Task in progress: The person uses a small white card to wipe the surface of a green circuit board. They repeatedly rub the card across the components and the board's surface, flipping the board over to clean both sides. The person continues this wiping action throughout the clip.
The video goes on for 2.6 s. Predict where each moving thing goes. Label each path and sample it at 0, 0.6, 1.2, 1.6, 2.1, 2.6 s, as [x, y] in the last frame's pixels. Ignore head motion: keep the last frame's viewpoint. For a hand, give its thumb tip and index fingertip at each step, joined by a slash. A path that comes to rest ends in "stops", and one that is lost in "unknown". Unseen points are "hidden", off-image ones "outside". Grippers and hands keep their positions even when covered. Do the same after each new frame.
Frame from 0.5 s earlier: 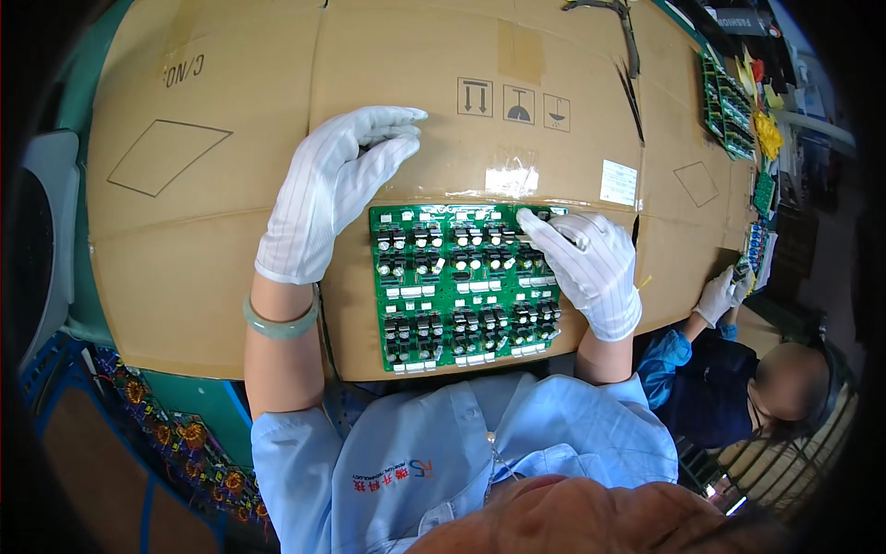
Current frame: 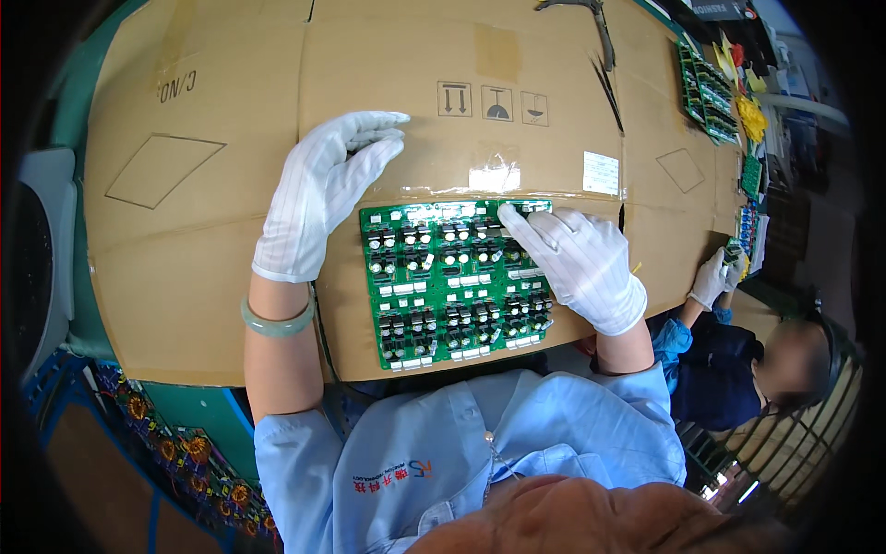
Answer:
small white card with a dark tip: hidden hidden [491, 215] [466, 198] [455, 189] [512, 144]
left hand: [392, 145]/[391, 122] [389, 146]/[391, 118] [456, 228]/[449, 204] [453, 226]/[442, 194] [444, 224]/[446, 205] [448, 216]/[448, 201]
right hand: [544, 251]/[516, 207] [539, 251]/[518, 208] [485, 232]/[496, 211] [475, 220]/[493, 205] [467, 220]/[485, 199] [500, 184]/[519, 150]

